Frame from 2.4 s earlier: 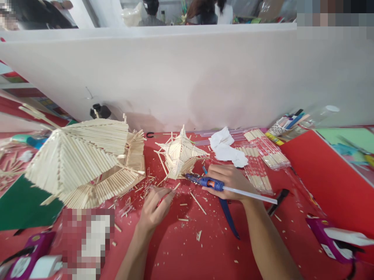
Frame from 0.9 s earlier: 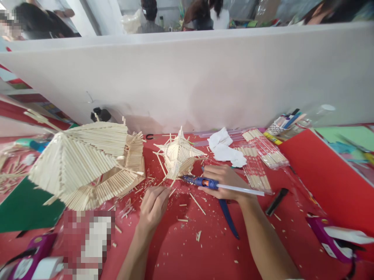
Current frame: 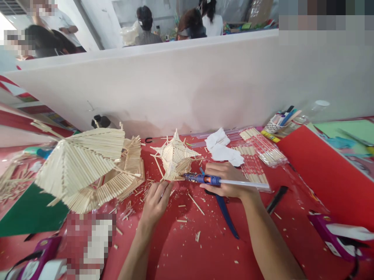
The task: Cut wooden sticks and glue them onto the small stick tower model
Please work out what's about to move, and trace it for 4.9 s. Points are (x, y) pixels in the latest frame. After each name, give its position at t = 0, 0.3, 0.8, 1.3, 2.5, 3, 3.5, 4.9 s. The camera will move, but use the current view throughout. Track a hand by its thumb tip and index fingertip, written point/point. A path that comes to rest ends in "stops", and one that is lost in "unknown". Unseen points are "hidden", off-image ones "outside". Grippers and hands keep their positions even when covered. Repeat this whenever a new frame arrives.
left hand: (169, 191)/(175, 183) (169, 188)/(175, 181) (168, 188)/(175, 181) (169, 187)/(177, 179) (165, 187)/(172, 179) (166, 184)/(172, 179) (159, 191)/(163, 183) (170, 189)/(176, 181)

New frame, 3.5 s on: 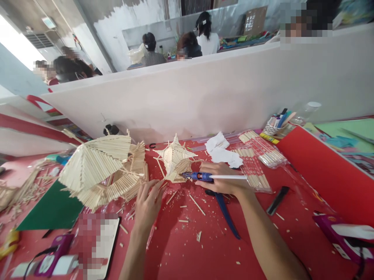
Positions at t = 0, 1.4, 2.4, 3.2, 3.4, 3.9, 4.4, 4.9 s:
blue hot glue gun: (202, 177) (201, 176) (211, 172) (186, 204) stops
blue-handled cutting pliers: (221, 201) (221, 201) (221, 201) (221, 201) (221, 201) (221, 201) (221, 201) (234, 205)
left hand: (161, 189)/(164, 182) (171, 187)/(176, 181) (156, 203)/(160, 197) (152, 204)/(155, 199) (153, 204)/(156, 199) (162, 198)/(165, 192) (172, 183)/(174, 178) (170, 185)/(172, 184)
right hand: (195, 181)/(203, 181) (198, 183)/(201, 179) (214, 182)/(213, 182) (189, 218)/(195, 217) (190, 214)/(195, 210) (221, 205)/(221, 184) (230, 214)/(232, 192) (237, 211)/(234, 194)

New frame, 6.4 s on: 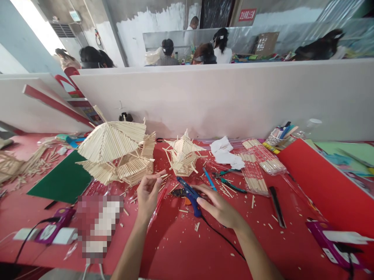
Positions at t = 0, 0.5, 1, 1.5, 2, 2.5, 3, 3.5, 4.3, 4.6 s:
blue-handled cutting pliers: (192, 192) (190, 188) (202, 189) (199, 197) (191, 203) (188, 209) (190, 207) (192, 205) (191, 203) (191, 202)
short wooden stick: (164, 177) (170, 183) (169, 190) (163, 188) (166, 181) hidden hidden hidden hidden hidden
left hand: (161, 179)/(160, 180) (166, 181)/(167, 181) (168, 189)/(167, 189) (164, 193)/(164, 194) (169, 186)/(166, 183) (166, 191)/(165, 175) (167, 192)/(166, 183) (156, 184)/(158, 185) (168, 185)/(171, 184) (166, 183)/(166, 183)
right hand: (197, 197)/(190, 187) (196, 194)/(189, 185) (202, 189)/(192, 182) (198, 195)/(190, 187) (190, 200)/(186, 192) (190, 202)/(186, 193) (190, 200)/(187, 190) (192, 199)/(189, 190) stops

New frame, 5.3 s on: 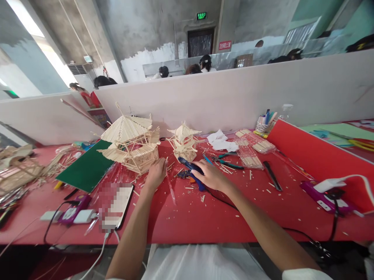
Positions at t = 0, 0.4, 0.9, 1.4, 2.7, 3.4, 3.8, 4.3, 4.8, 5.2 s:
blue-handled cutting pliers: (192, 166) (189, 168) (186, 169) (185, 168) (189, 166) (214, 163) stops
short wooden stick: (166, 161) (173, 163) (174, 166) (174, 166) (173, 164) (167, 161) (182, 169) (183, 172) (187, 168) (186, 168)
clear plastic wrapper strip: (171, 189) (171, 189) (171, 189) (171, 189) (171, 189) (171, 189) (182, 205) (183, 214) (164, 192) (172, 212)
left hand: (167, 162)/(168, 167) (175, 164)/(173, 171) (178, 166)/(177, 174) (177, 166)/(175, 174) (176, 165)/(175, 172) (166, 166)/(170, 162) (180, 169)/(181, 171) (184, 169)/(183, 175) (159, 165)/(161, 166) (154, 167)/(161, 161)
right hand: (193, 171)/(190, 165) (190, 171)/(186, 168) (188, 172)/(182, 168) (189, 172)/(184, 170) (191, 169)/(195, 173) (213, 168)/(222, 163) (187, 172)/(184, 167) (185, 171)/(184, 173) (189, 168)/(188, 169) (188, 168)/(187, 170)

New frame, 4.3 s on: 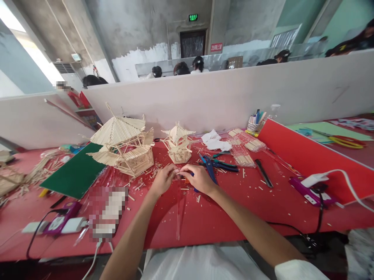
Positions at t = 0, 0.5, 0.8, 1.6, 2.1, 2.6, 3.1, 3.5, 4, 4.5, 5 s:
clear plastic wrapper strip: (178, 216) (159, 195) (167, 214) (158, 212) (153, 211) hidden hidden hidden hidden hidden hidden
left hand: (178, 170)/(178, 176) (154, 166)/(155, 168) (148, 169)/(155, 163) unknown

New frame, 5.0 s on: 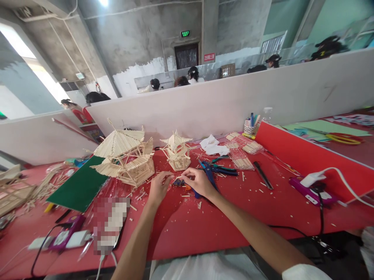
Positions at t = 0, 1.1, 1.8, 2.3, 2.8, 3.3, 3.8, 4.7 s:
short wooden stick: (179, 178) (177, 179) (178, 177) (179, 174) (180, 171) (182, 167) (186, 167) (169, 161)
left hand: (172, 176)/(173, 177) (165, 174)/(168, 176) (176, 179)/(179, 178) (172, 178)/(179, 179) (163, 174)/(168, 177) (167, 173)/(169, 176) (186, 165)/(187, 169) (168, 163)/(170, 164)
right hand: (182, 177)/(182, 178) (180, 178)/(179, 180) (181, 175)/(179, 177) (181, 174)/(180, 177) (183, 170)/(183, 173) (186, 169)/(185, 170) (187, 168)/(190, 172) (208, 175)/(214, 173)

